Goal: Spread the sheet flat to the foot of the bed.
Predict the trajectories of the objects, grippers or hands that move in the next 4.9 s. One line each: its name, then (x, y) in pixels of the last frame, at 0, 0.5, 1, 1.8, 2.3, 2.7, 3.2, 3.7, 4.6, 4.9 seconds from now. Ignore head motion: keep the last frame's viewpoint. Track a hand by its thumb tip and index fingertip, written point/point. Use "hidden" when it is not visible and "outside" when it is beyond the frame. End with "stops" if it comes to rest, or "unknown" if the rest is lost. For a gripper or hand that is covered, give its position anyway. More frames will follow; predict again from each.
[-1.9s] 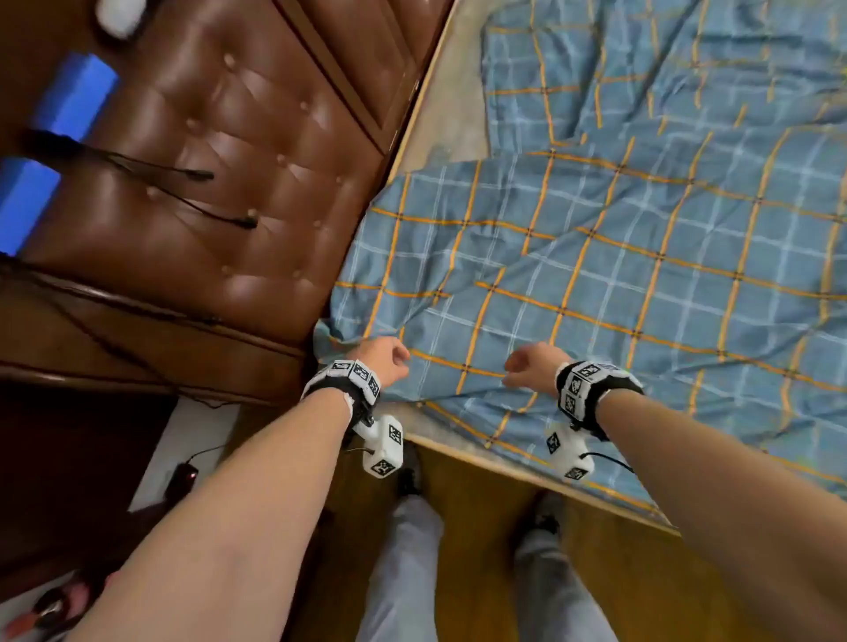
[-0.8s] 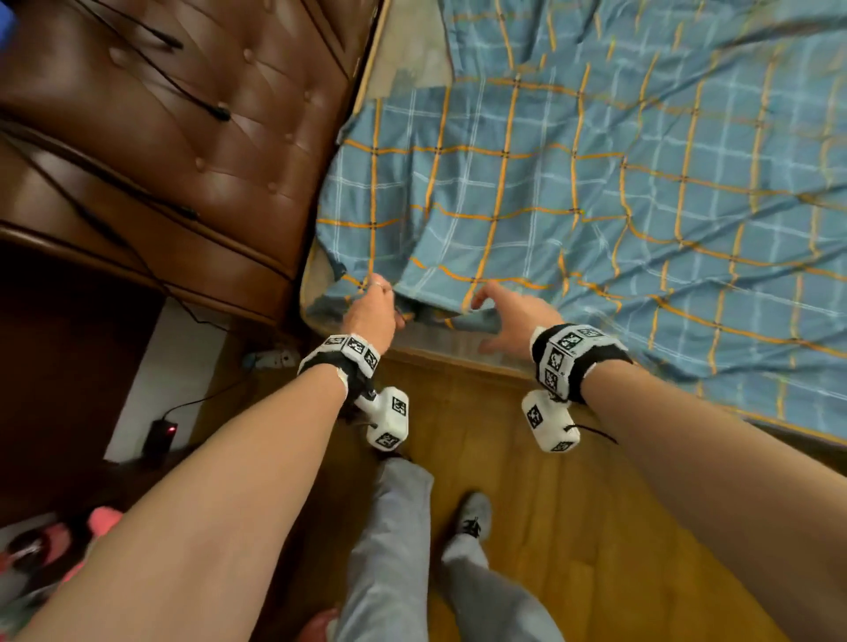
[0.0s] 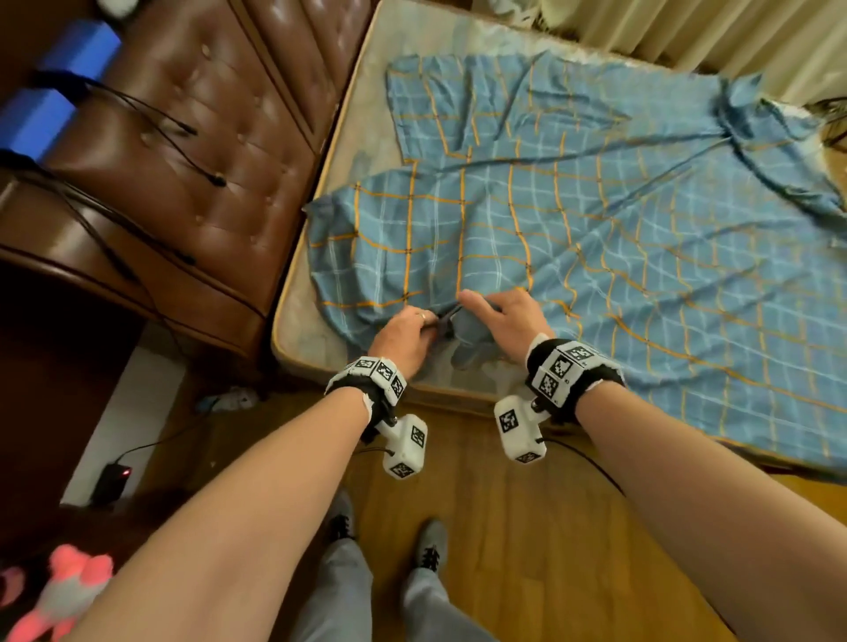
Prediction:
blue plaid bed sheet: (622, 218) (594, 221) (556, 211) (594, 235) (557, 254) (540, 268) (496, 290) (551, 272) (547, 210) (547, 210)
left hand: (435, 327)/(440, 322) (342, 299)/(353, 305) (348, 284)/(329, 295) (374, 401)/(377, 349) (205, 374)/(248, 361) (227, 391)/(244, 375) (136, 402)/(156, 399) (243, 376)/(258, 358) outside outside
right hand: (464, 293)/(494, 328) (422, 389)/(433, 352) (393, 337)/(413, 321) (379, 314)/(369, 319) (424, 398)/(424, 413) (441, 446)/(477, 437) (349, 489)/(371, 492) (389, 455)/(402, 462) outside outside

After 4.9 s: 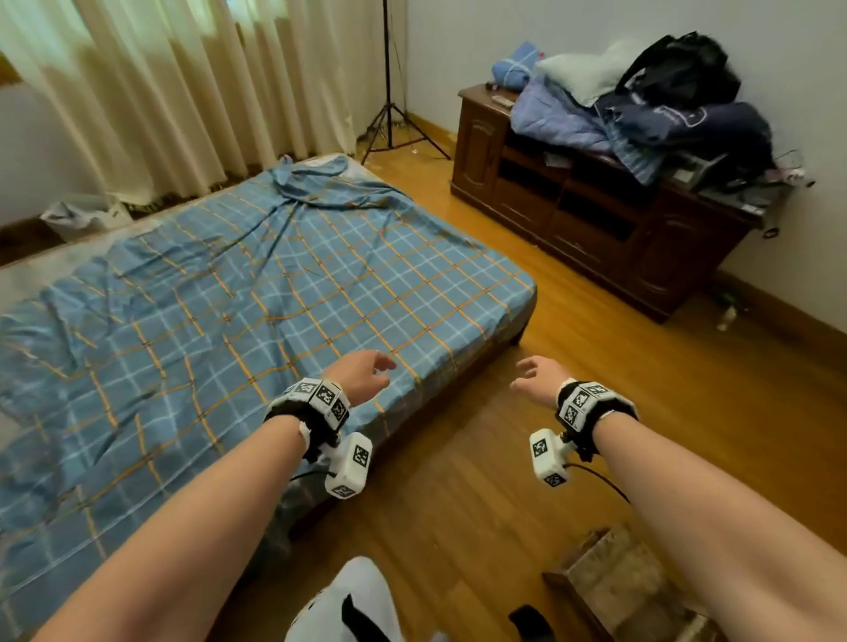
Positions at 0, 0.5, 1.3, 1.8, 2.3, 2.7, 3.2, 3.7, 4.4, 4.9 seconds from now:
blue plaid bed sheet: (245, 311) (245, 311) (245, 311) (466, 272) (479, 263) (478, 255) (295, 306) stops
left hand: (385, 376)/(395, 367) (489, 262)/(490, 263) (521, 229)/(509, 232) (526, 293)/(536, 300) (530, 285)/(536, 283) (555, 281)/(564, 283) (540, 135)/(535, 142) (488, 102)/(484, 105) (387, 68)/(385, 72) (340, 71)/(337, 75)
right hand: (509, 385)/(517, 369) (573, 270)/(580, 268) (540, 215)/(528, 211) (521, 271)/(530, 277) (537, 256)/(543, 259) (553, 251)/(557, 253) (551, 125)/(542, 127) (500, 87)/(490, 86) (384, 58)/(376, 61) (323, 57)/(313, 61)

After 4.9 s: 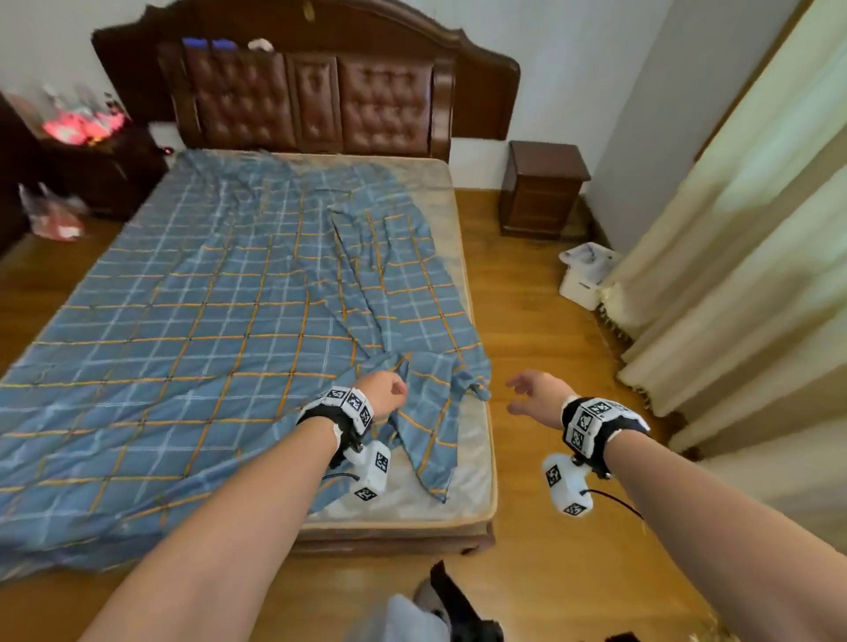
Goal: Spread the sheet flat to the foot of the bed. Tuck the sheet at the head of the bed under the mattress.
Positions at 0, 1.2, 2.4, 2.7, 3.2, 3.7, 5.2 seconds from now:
blue plaid bed sheet: (251, 311) (396, 339) (461, 235) (474, 257) (501, 339) (487, 257) (378, 136)
left hand: (403, 400)/(406, 397) (485, 422)/(459, 423) (615, 403)/(609, 404) (657, 449)/(646, 452) (687, 508)/(665, 511) (632, 370)/(606, 374) (417, 136)/(409, 140)
right hand: (507, 408)/(509, 386) (469, 382)/(460, 373) (578, 299)/(576, 299) (596, 332)/(599, 327) (630, 395)/(635, 387) (612, 321)/(598, 324) (427, 127)/(416, 130)

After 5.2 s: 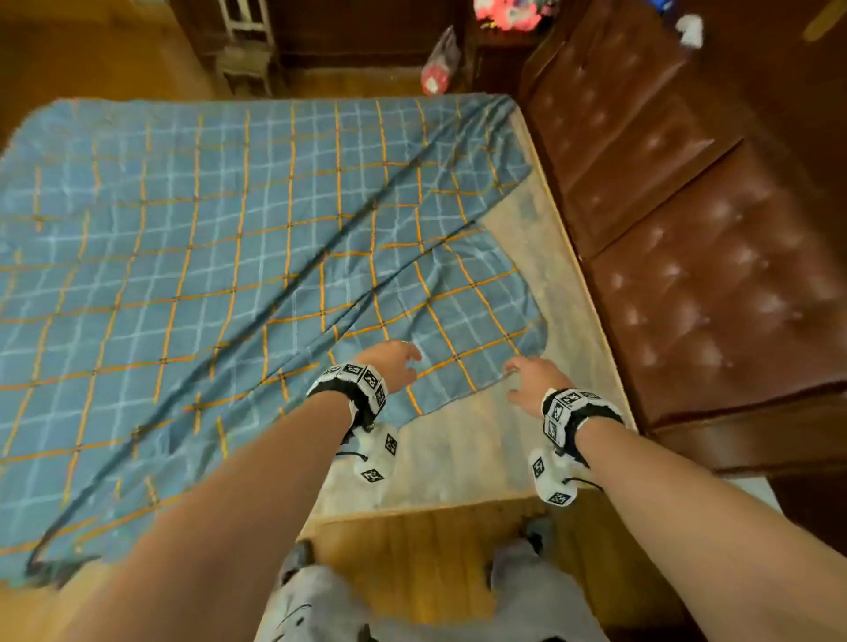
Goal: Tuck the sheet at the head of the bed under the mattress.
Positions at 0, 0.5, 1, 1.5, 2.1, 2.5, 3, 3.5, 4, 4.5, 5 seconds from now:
blue plaid bed sheet: (232, 271) (232, 271) (416, 302) (520, 263) (603, 380) (584, 384) (504, 308) (499, 305) (506, 302) (508, 267) (499, 249)
left hand: (413, 372)/(418, 356) (493, 368)/(479, 347) (503, 371)/(497, 360) (603, 380)/(595, 380) (655, 506)/(654, 509) (664, 520)/(661, 516) (623, 441)/(620, 425) (568, 382)/(571, 361) (562, 375)/(565, 348) (550, 323)/(555, 301) (543, 301)/(549, 282)
right hand: (509, 395)/(503, 369) (528, 350)/(517, 336) (541, 344)/(538, 340) (678, 385)/(655, 378) (764, 579)/(753, 573) (731, 587)/(728, 580) (685, 471)/(678, 455) (599, 394)/(614, 387) (594, 365)/(609, 368) (586, 314)/(597, 308) (572, 301)/(586, 304)

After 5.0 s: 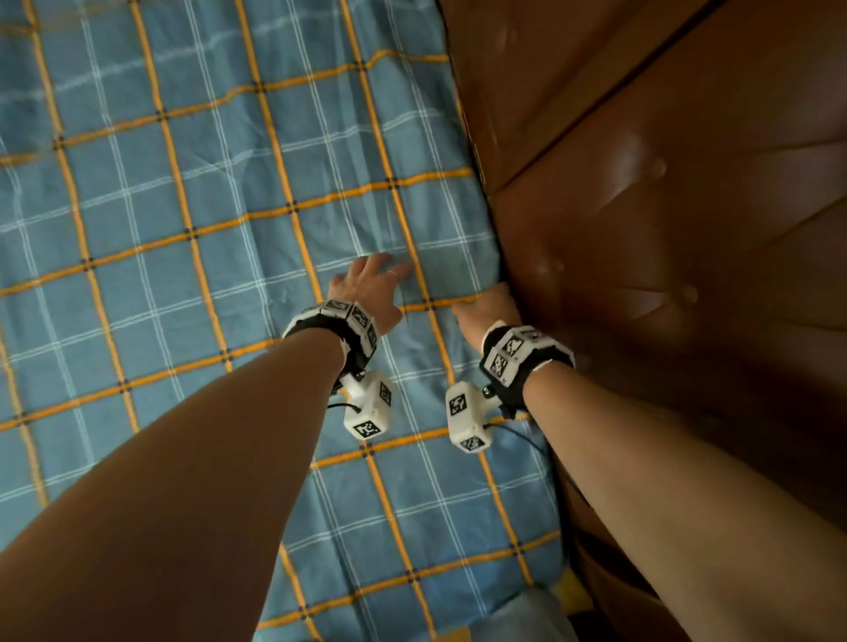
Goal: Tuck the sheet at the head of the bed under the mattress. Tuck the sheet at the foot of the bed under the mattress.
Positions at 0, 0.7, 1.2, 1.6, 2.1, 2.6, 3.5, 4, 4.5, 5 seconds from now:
blue plaid bed sheet: (238, 238) (219, 252) (246, 385) (333, 479) (329, 551) (345, 580) (44, 161) stops
left hand: (396, 311)/(412, 260) (408, 314)/(417, 251) (427, 470)/(439, 415) (453, 553)/(479, 487) (459, 640)/(432, 591) (473, 638)/(476, 564) outside unknown
right hand: (457, 299)/(491, 292) (455, 287)/(492, 261) (503, 494)/(534, 463) (513, 547)/(553, 508) (543, 578)/(545, 575) (562, 600)/(568, 568) outside unknown

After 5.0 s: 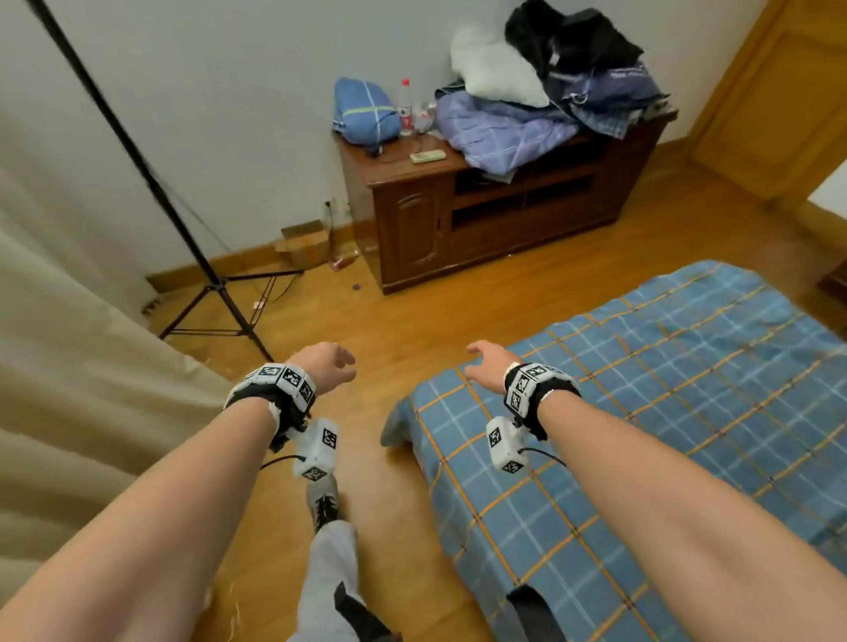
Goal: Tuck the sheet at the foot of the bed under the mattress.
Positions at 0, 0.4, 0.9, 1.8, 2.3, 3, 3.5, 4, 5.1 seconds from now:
blue plaid bed sheet: (688, 424) (688, 424) (688, 424) (688, 424) (688, 424) (688, 424) (754, 290) (753, 288) (727, 302)
left hand: (356, 370)/(352, 361) (379, 220)/(383, 221) (452, 150)/(455, 154) (777, 130)/(782, 137) outside (840, 194)/(839, 205) (734, 266)/(738, 262) (734, 256)/(735, 252) (739, 291)/(735, 293)
right hand: (463, 372)/(467, 350) (446, 250)/(454, 244) (485, 179)/(492, 182) (768, 173)/(764, 179) outside (761, 198)/(743, 208) (702, 266)/(689, 269) (698, 253)/(694, 253) (695, 270)/(698, 272)

